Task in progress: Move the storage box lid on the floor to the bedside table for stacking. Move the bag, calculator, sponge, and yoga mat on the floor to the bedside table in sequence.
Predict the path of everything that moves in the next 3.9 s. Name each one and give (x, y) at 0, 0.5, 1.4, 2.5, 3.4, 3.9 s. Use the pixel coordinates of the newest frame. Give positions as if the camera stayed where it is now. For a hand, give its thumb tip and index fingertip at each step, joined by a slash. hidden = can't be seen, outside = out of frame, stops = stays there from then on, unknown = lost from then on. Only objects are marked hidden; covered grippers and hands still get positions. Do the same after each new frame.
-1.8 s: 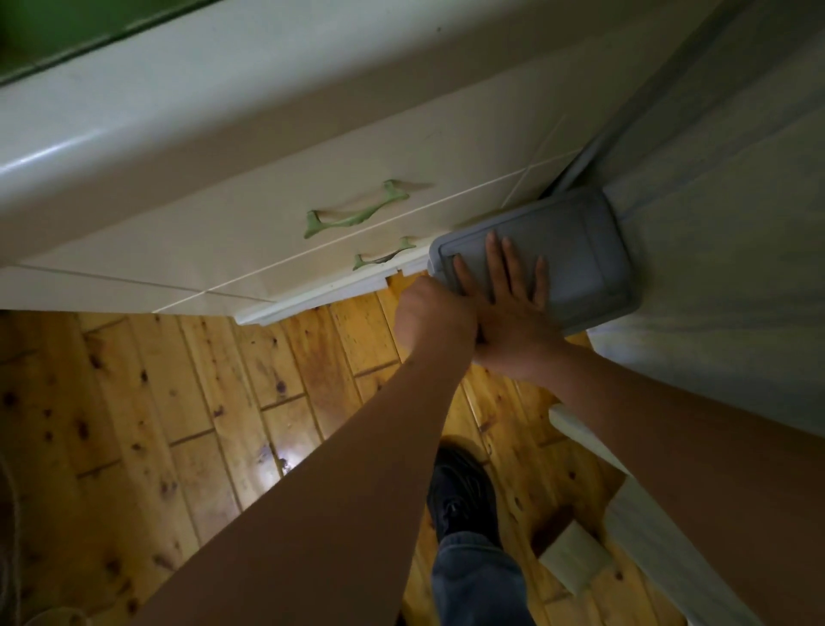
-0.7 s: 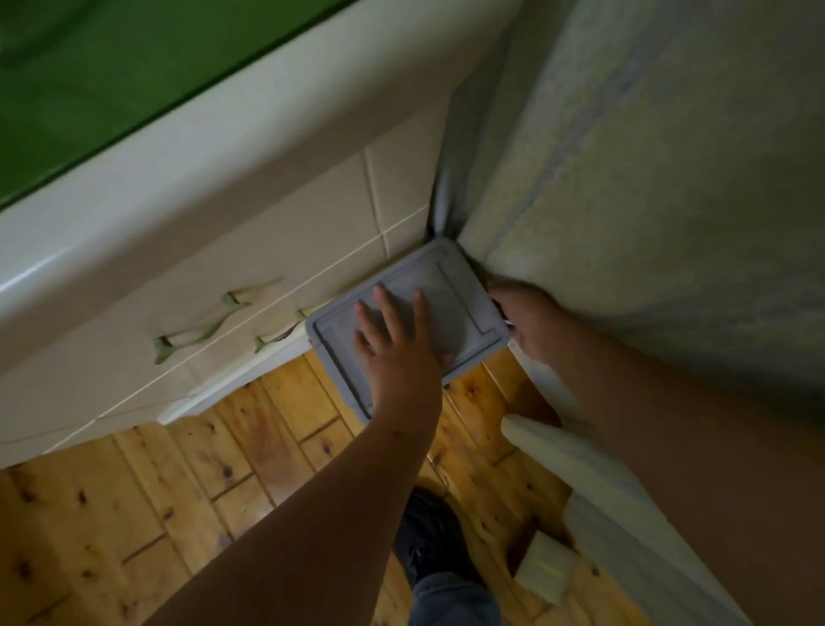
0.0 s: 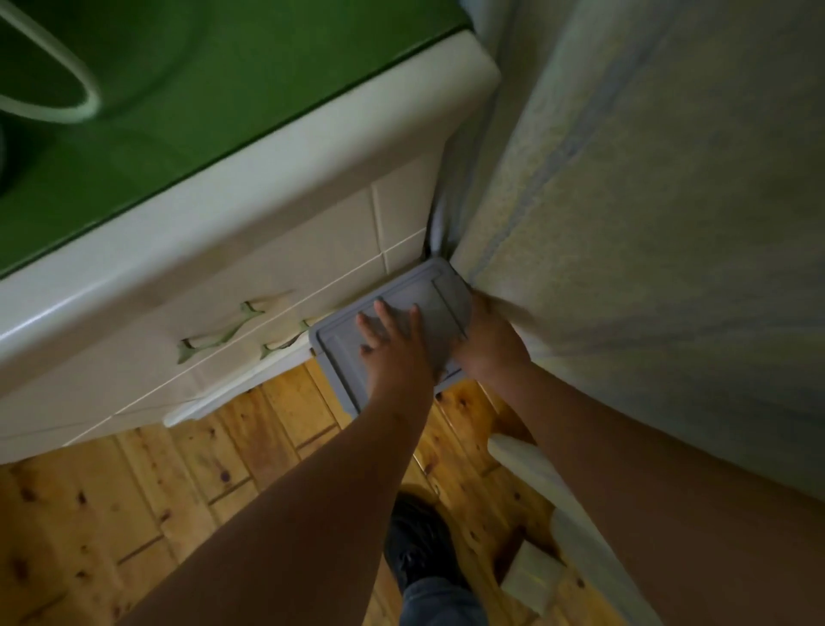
left hand: (438, 365)/(412, 301) (415, 494)/(415, 350) unknown
right hand: (447, 332)/(467, 296) (486, 492)/(530, 379) unknown

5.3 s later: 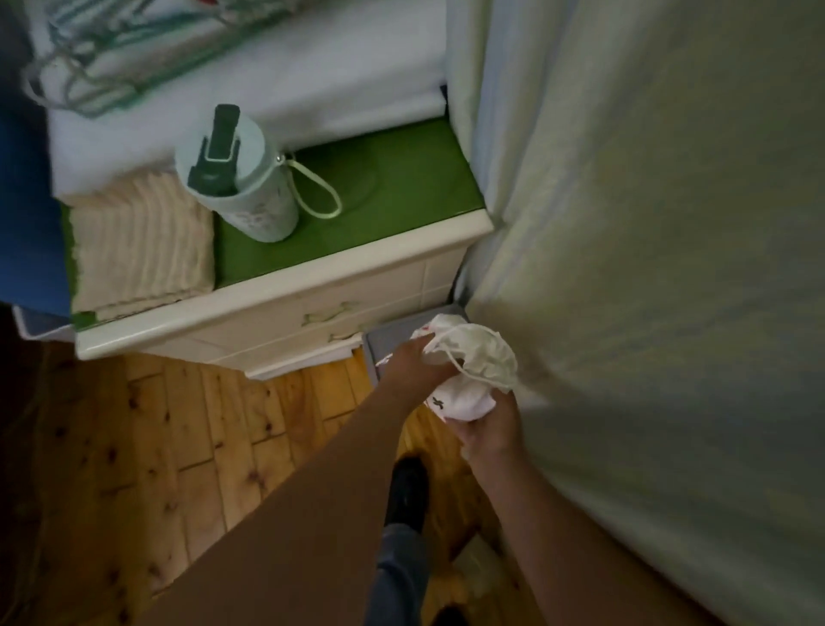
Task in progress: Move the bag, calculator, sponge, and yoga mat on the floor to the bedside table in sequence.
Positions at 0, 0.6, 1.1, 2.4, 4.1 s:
white drawstring bag: (467, 367) (447, 331) stops
left hand: (465, 358)/(452, 337) (418, 343)/(385, 320) (412, 382)/(398, 378) outside outside
right hand: (487, 387)/(478, 383) (484, 366)/(467, 364) (493, 389)/(487, 399) outside (350, 625)/outside

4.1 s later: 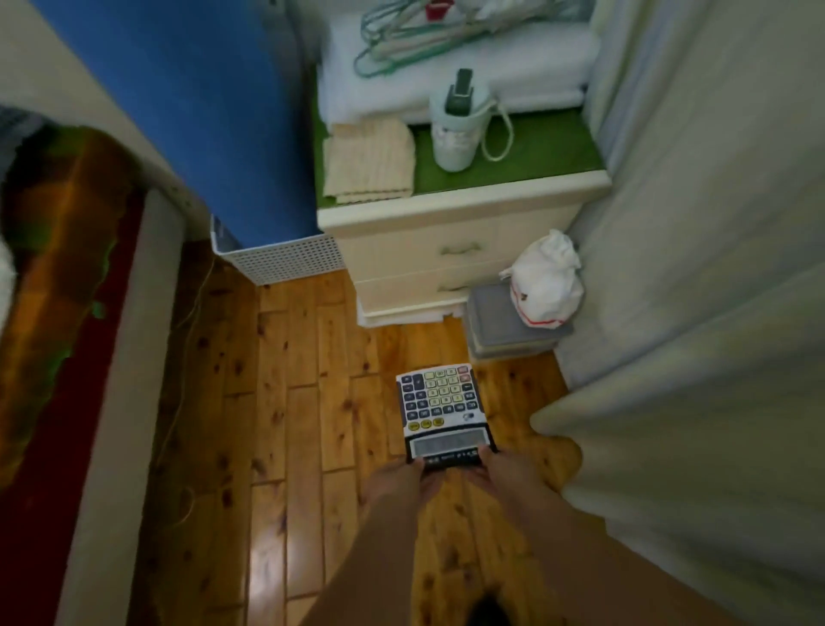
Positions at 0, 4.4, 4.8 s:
calculator: (443, 414) (516, 249) hidden
left hand: (426, 467)/(428, 466) (521, 166)/(505, 166) outside
right hand: (475, 452)/(470, 454) (541, 174)/(538, 181) outside

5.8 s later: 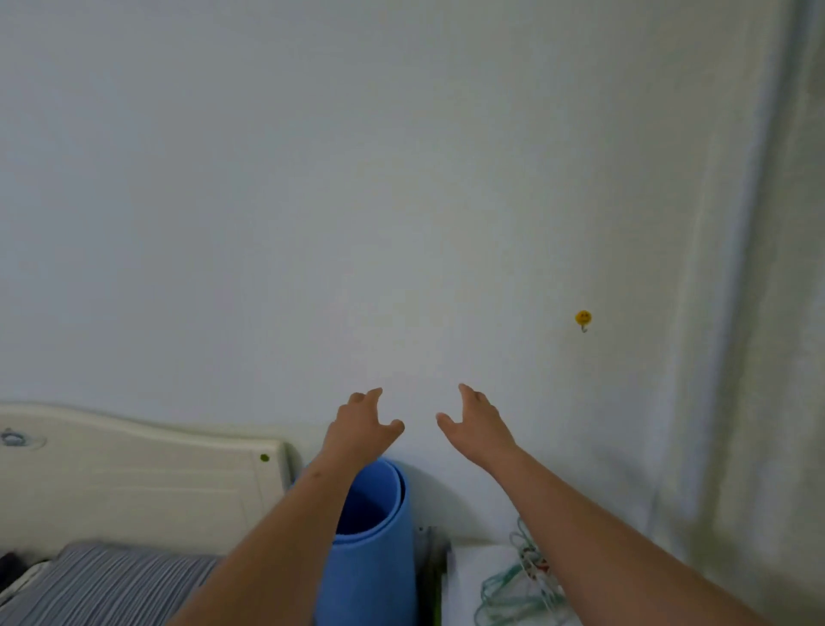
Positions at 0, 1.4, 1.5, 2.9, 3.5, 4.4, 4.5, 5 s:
blue yoga mat: (367, 542) (368, 519) (368, 525) (374, 475) (379, 469) outside outside outside
left hand: (400, 418)/(378, 385) (336, 457)/(336, 437) (338, 458)/(334, 441) (333, 385)/(341, 376) (338, 364)/(337, 356) (328, 487)/(317, 470) (326, 502)/(317, 483) outside
right hand: (439, 411)/(463, 383) (362, 459)/(374, 438) (368, 459)/(377, 442) (374, 388)/(373, 381) (375, 372)/(378, 362) (341, 498)/(359, 436) (341, 515)/(359, 454) outside

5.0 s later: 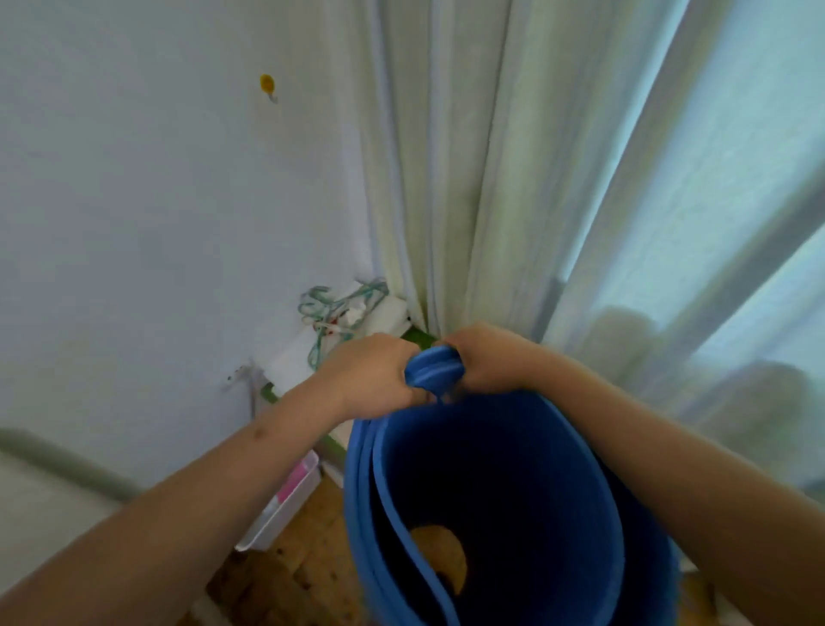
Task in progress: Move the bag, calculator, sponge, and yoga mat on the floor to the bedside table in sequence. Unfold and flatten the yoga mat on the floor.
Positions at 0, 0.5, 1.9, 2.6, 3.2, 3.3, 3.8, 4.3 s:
blue yoga mat: (505, 510) (586, 576) (482, 610) outside outside (423, 624) (449, 589) (481, 543)
left hand: (437, 396)/(417, 377) (640, 436)/(621, 410) (521, 572)/(544, 525) (461, 594)/(478, 602) outside/(474, 596) outside/(462, 619) outside outside
right hand: (446, 400)/(438, 372) (644, 433)/(641, 414) (553, 577)/(560, 535) outside outside outside outside outside

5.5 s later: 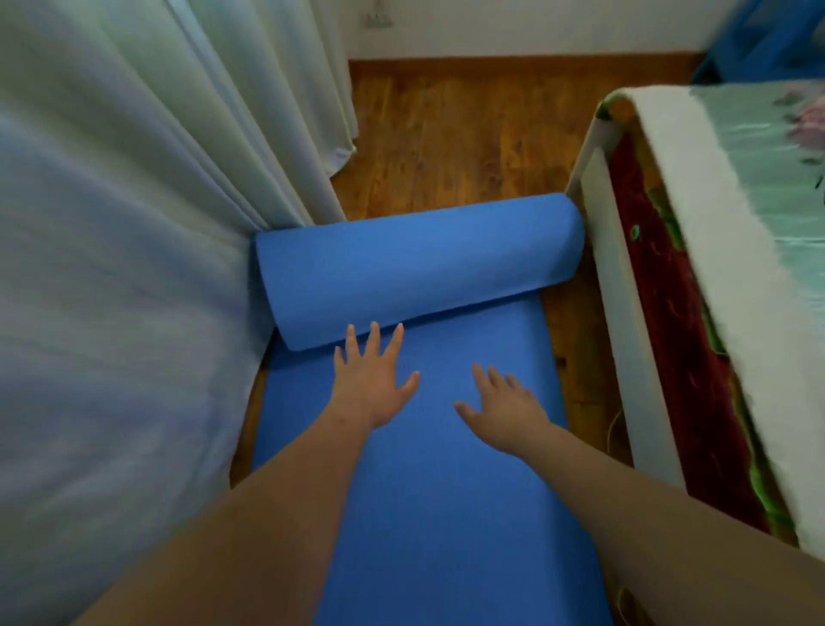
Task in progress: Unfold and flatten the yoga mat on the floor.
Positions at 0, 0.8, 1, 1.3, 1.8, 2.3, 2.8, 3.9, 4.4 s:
blue yoga mat: (425, 374) (425, 374) (425, 374) (425, 374) (425, 374) (429, 327) (422, 282) (394, 175) (394, 175)
left hand: (416, 372)/(395, 323) (85, 384)/(31, 141) (143, 332)/(93, 172) (292, 302)/(259, 232) (364, 263)/(338, 254) (354, 282)/(345, 260) (351, 219)/(343, 177) (355, 126)/(350, 117) (371, 94)/(355, 95)
right hand: (457, 401)/(478, 362) (333, 280)/(473, 132) (332, 339)/(438, 225) (361, 273)/(413, 228) (392, 255)/(414, 233) (403, 256)/(417, 229) (387, 240)/(396, 199) (400, 127)/(412, 131) (383, 81)/(390, 78)

